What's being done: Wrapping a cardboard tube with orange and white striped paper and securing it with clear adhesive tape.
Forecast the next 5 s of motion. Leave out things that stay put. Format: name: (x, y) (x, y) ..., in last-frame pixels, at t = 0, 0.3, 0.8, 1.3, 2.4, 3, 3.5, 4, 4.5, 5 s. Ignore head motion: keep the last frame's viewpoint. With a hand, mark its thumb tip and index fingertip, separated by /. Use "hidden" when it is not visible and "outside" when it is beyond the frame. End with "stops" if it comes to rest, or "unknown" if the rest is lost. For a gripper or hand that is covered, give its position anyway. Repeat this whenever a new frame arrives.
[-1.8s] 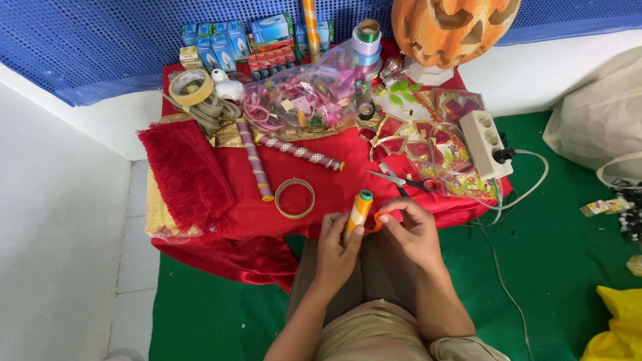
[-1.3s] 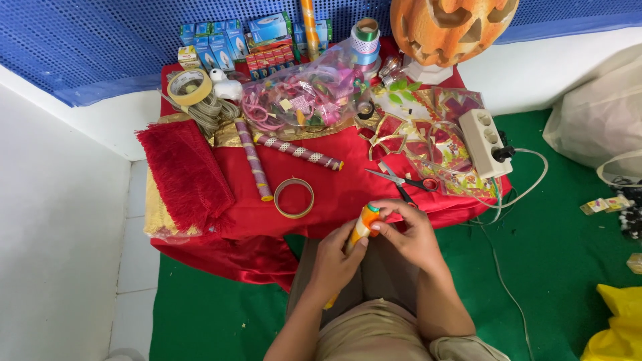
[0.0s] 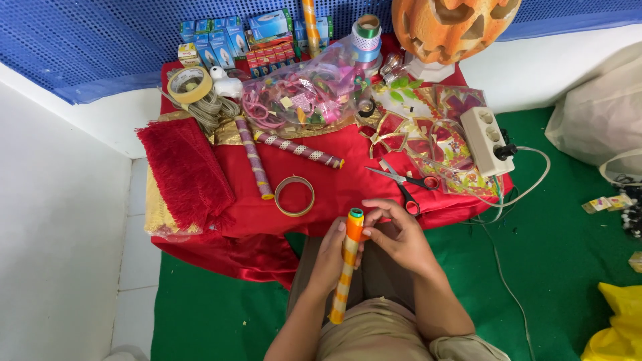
orange and white striped tube: (347, 266) (345, 266) (340, 265) (340, 265) (338, 256) (338, 245) (341, 232) (341, 229) (341, 225) (338, 223)
orange ribbon strip: (357, 231) (354, 232) (349, 230) (354, 240) (354, 255) stops
small piece of adhesive tape: (384, 163) (384, 163) (384, 163) (384, 163) (384, 163) hidden hidden hidden (375, 195) (359, 214)
left hand: (340, 222)/(356, 228) (334, 218)/(354, 226) (325, 218)/(348, 222) (324, 219)/(345, 219) (336, 215)/(347, 244) (344, 220)/(351, 228) (348, 223)/(342, 206) (345, 221)/(343, 208) (348, 218)/(342, 206) (344, 216)/(337, 203)
right hand: (362, 232)/(360, 206) (360, 231)/(362, 203) (355, 234)/(356, 230) (354, 237)/(353, 230) (399, 182)/(398, 176) (380, 169)/(388, 167) (382, 165)/(388, 165) (387, 162)/(391, 162) (381, 191)/(376, 191) (362, 214)/(360, 210)

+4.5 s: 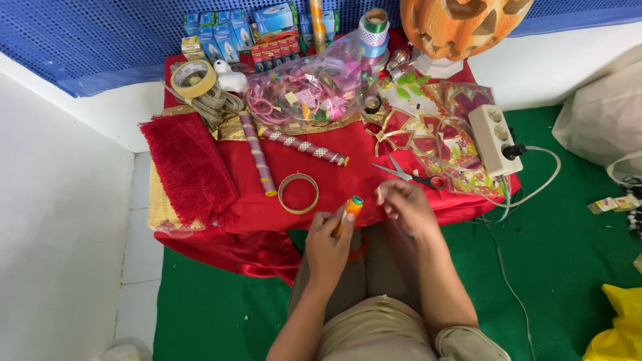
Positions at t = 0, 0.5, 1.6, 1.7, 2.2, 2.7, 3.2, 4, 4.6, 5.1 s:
orange and white striped tube: (344, 224) (342, 222) (347, 224) (346, 224) (347, 222) (347, 222) (346, 222) (345, 226) (336, 245) (339, 248)
small piece of adhesive tape: (379, 194) (363, 213) (376, 203) (373, 205) (356, 208) (354, 207) (354, 208) (355, 210) hidden hidden
left hand: (352, 216)/(346, 204) (348, 214)/(341, 201) (351, 215)/(348, 203) (351, 215)/(346, 202) (353, 217)/(348, 203) (352, 216)/(348, 202) (353, 218)/(350, 204) (355, 219)/(350, 206) (355, 220)/(350, 206) (366, 221)/(358, 207)
right hand: (385, 189)/(380, 190) (366, 213)/(364, 208) (380, 204)/(380, 198) (377, 205)/(377, 198) (360, 210)/(364, 204) (357, 206)/(362, 205) (356, 207)/(362, 200) (355, 210)/(361, 201) (361, 216)/(363, 205) (369, 212)/(372, 209)

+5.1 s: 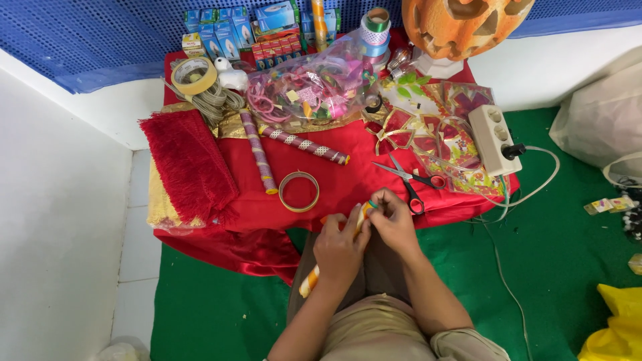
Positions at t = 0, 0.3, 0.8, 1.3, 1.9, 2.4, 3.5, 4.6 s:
orange and white striped tube: (339, 247) (337, 244) (336, 242) (347, 229) (350, 250) (349, 255) (357, 226) (358, 232)
orange ribbon strip: (364, 244) (365, 244) (361, 247) (360, 248) (361, 228) (358, 227) (376, 216) (372, 221)
left hand: (366, 220)/(359, 206) (362, 218)/(356, 205) (359, 219)/(353, 205) (355, 218)/(353, 208) (354, 218)/(356, 205) (341, 212)/(349, 198) (359, 228)/(341, 201) (350, 224)/(353, 206)
right hand: (369, 211)/(372, 208) (365, 206)/(367, 205) (364, 212)/(365, 205) (368, 212)/(365, 202) (364, 216)/(364, 193) (354, 233)/(350, 223) (380, 205)/(381, 200) (370, 208)/(372, 201)

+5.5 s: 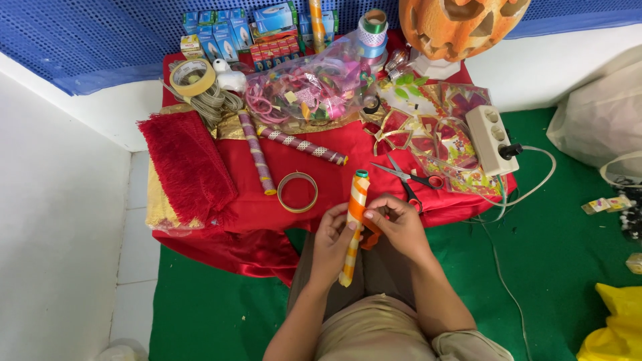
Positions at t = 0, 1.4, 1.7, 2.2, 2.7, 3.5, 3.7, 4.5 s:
orange and white striped tube: (353, 228) (350, 226) (350, 227) (349, 229) (354, 230) (360, 226) (368, 212) (356, 206)
left hand: (355, 222)/(348, 204) (344, 218)/(340, 205) (343, 219)/(341, 205) (344, 219)/(345, 204) (359, 231)/(338, 196) (358, 228)/(345, 199) (371, 241)/(355, 207) (354, 227)/(343, 201)

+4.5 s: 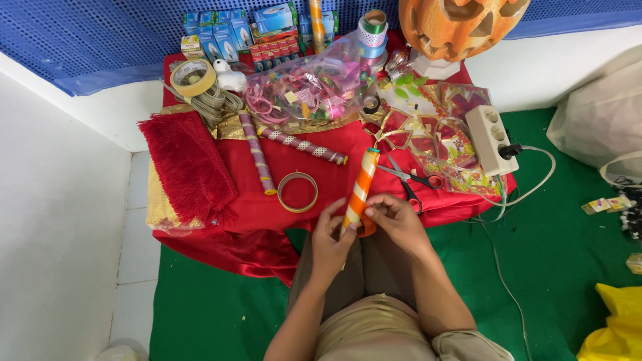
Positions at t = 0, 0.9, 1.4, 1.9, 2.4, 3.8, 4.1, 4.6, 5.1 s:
orange and white striped tube: (356, 207) (351, 208) (353, 213) (356, 216) (357, 217) (367, 199) (362, 199) (356, 199) (355, 199)
left hand: (354, 227)/(344, 201) (346, 223)/(336, 200) (346, 224)/(339, 206) (346, 225)/(340, 213) (346, 225)/(341, 214) (368, 231)/(357, 220) (361, 228)/(358, 220) (359, 225)/(354, 217) (357, 227)/(351, 218)
right hand: (366, 214)/(364, 207) (361, 216)/(358, 216) (363, 215)/(360, 217) (358, 221)/(355, 212) (354, 226)/(349, 220) (370, 212)/(367, 201) (367, 213)/(365, 202) (371, 213)/(370, 210) (371, 212)/(370, 207)

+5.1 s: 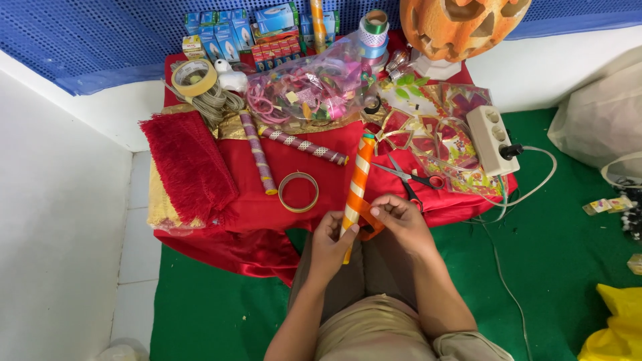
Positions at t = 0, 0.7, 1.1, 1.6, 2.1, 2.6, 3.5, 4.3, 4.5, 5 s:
orange and white striped tube: (356, 199) (360, 202) (359, 204) (361, 209) (358, 209) (343, 223) (342, 232) (326, 216) (316, 212) (299, 212)
orange ribbon strip: (371, 221) (369, 224) (368, 227) (373, 235) (379, 249) (366, 250) (366, 252) (360, 243) (349, 241) (339, 250)
left hand: (357, 227)/(351, 217) (355, 226)/(359, 219) (352, 228)/(360, 220) (355, 231)/(367, 227) (354, 235)/(348, 205) (350, 226)/(345, 213) (337, 225)/(345, 215) (325, 224)/(321, 206) (316, 217)/(310, 202) (303, 213)/(292, 203)
right hand: (372, 212)/(370, 207) (366, 215)/(366, 210) (362, 217)/(362, 211) (364, 225)/(356, 217) (368, 226)/(363, 214) (358, 240)/(351, 229) (357, 238)/(355, 239) (351, 235)/(347, 225) (337, 240)/(344, 240) (345, 241)/(352, 232)

